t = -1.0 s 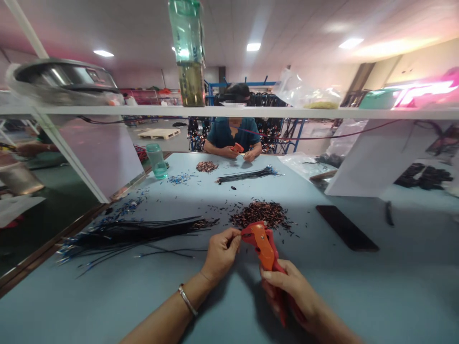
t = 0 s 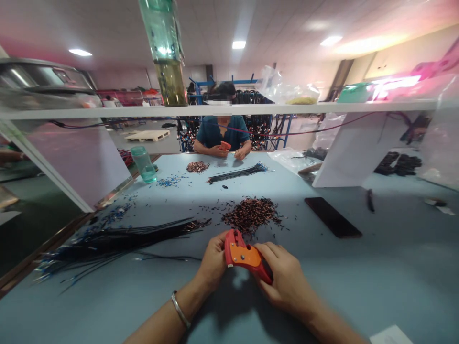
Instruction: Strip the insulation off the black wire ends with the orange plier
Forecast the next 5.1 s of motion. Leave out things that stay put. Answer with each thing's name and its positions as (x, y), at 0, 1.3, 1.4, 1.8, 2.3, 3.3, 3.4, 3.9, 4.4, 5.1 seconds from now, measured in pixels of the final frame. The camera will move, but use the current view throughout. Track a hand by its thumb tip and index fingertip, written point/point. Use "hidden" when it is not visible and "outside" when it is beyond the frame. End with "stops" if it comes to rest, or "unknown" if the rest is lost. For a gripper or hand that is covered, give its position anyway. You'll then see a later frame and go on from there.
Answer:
orange wire stripping plier: (246, 256) (269, 240) (268, 242) (266, 244) (262, 245) (260, 251) (261, 252) (261, 254) (263, 254) (265, 255)
black wire: (224, 247) (230, 239) (232, 238) (231, 239) (228, 235) (230, 237) (230, 237) (229, 239) (230, 240) (230, 242)
left hand: (246, 247)/(240, 249) (236, 239)/(241, 240) (234, 239)/(242, 239) (234, 241)/(239, 240) (231, 235)/(235, 238) (234, 237)/(238, 242) (234, 237)/(238, 242) (232, 236)/(236, 243) (232, 238)/(237, 244) (234, 241)/(239, 245)
right hand: (258, 270)/(250, 251) (264, 259)/(258, 255) (264, 259)/(257, 257) (264, 264)/(257, 263) (263, 263)/(253, 260) (266, 276)/(254, 270) (266, 277)/(255, 271) (265, 287)/(255, 281) (268, 290)/(256, 281) (272, 291)/(256, 278)

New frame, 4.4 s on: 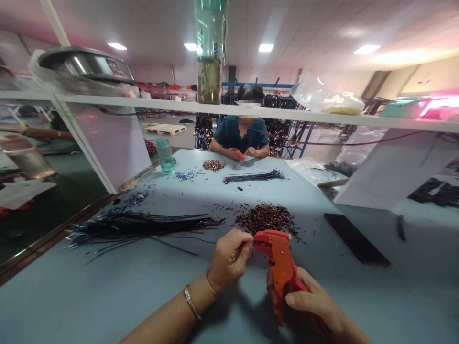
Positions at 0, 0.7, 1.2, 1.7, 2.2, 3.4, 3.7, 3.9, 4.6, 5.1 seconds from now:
orange wire stripping plier: (283, 263) (284, 264) (283, 264) (279, 261) (277, 254) (262, 259) (264, 258) (264, 260) (282, 250) (279, 253)
left hand: (251, 240)/(254, 247) (253, 244)/(257, 248) (253, 244)/(257, 249) (250, 239)/(254, 244) (248, 239)/(251, 246) (268, 253)/(262, 256) (273, 257)/(267, 261) (273, 258)/(267, 262) (257, 242)/(256, 247) (248, 236)/(250, 239)
right hand: (288, 301)/(271, 288) (291, 302)/(272, 285) (288, 300)/(276, 294) (277, 290)/(273, 290) (273, 275)/(278, 286) (273, 273)/(267, 252) (274, 273)/(268, 253) (278, 276)/(270, 262) (275, 271)/(274, 267) (281, 273)/(268, 269)

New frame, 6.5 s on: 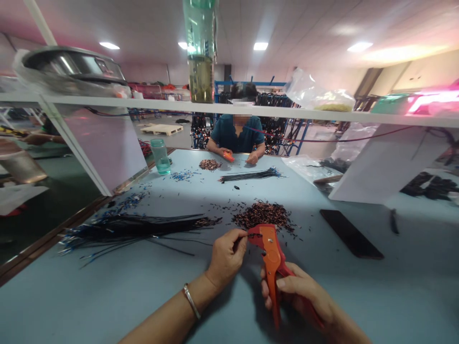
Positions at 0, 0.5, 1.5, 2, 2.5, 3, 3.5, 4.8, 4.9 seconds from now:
orange wire stripping plier: (272, 256) (274, 257) (274, 257) (273, 256) (289, 244) (257, 259) (258, 257) (282, 245) (280, 248)
black wire: (242, 237) (242, 237) (241, 239) (240, 236) (239, 236) (235, 246) (237, 247) (240, 234) (239, 232)
left hand: (246, 238)/(250, 240) (245, 238)/(250, 242) (244, 239)/(250, 242) (244, 237)/(250, 240) (244, 236)/(247, 239) (254, 247)/(251, 251) (259, 252)/(257, 255) (244, 235)/(249, 236) (241, 234)/(248, 234)
right hand: (276, 283)/(264, 275) (275, 287)/(264, 279) (269, 281)/(274, 292) (264, 275)/(272, 289) (282, 260)/(275, 255) (266, 272)/(261, 252) (267, 267)/(264, 247) (276, 266)/(268, 258) (276, 266)/(266, 257)

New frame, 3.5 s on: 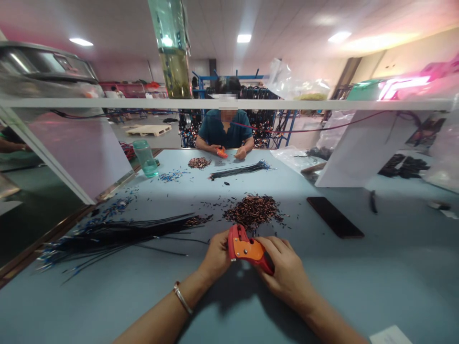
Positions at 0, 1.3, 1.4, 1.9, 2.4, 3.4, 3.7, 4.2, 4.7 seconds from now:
orange wire stripping plier: (249, 250) (270, 237) (267, 239) (263, 244) (260, 248) (265, 252) stops
black wire: (227, 243) (230, 230) (230, 229) (231, 227) (232, 232) (232, 238) (232, 237) stops
left hand: (248, 245)/(247, 249) (234, 231)/(239, 231) (231, 230)/(238, 229) (231, 229)/(238, 225) (235, 233)/(239, 235) (234, 239)/(241, 239) stops
right hand: (258, 258)/(254, 240) (264, 257)/(257, 250) (264, 257)/(255, 250) (263, 264)/(253, 261) (263, 271)/(252, 266) (270, 289)/(252, 273) (271, 287)/(253, 271) (272, 279)/(254, 271) (272, 281)/(254, 271)

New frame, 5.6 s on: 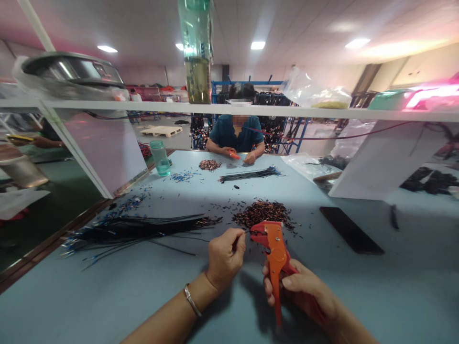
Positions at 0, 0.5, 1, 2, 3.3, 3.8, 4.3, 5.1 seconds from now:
orange wire stripping plier: (277, 253) (277, 255) (276, 255) (282, 246) (261, 256) (260, 252) (269, 251) (290, 236)
black wire: (241, 233) (243, 238) (242, 238) (236, 232) (240, 248) (240, 249) (239, 234) (238, 234)
left hand: (242, 236)/(247, 240) (246, 239)/(252, 241) (246, 239)/(252, 241) (241, 232)/(245, 237) (266, 254)/(264, 258) (267, 252)/(264, 259) (246, 233)/(250, 237) (242, 234)/(247, 237)
right hand: (282, 282)/(265, 273) (281, 285)/(265, 276) (277, 282)/(269, 278) (275, 262)/(273, 268) (273, 268)/(265, 248) (277, 270)/(270, 265) (276, 265)/(269, 251) (293, 254)/(273, 245)

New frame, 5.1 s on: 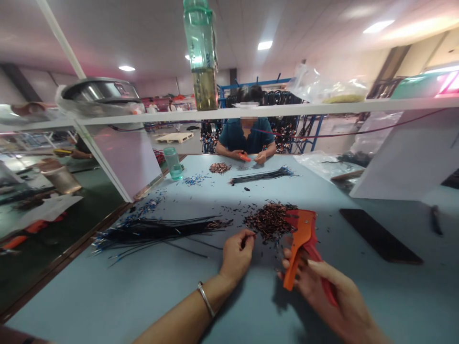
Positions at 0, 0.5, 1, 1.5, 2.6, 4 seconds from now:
orange wire stripping plier: (304, 239) (292, 244) (299, 243) (298, 248) (292, 249) (286, 255)
right hand: (307, 258)/(286, 249) (299, 263)/(283, 260) (298, 268)/(286, 251) (288, 273)/(280, 254) (295, 275)/(278, 265) (289, 277)/(276, 277)

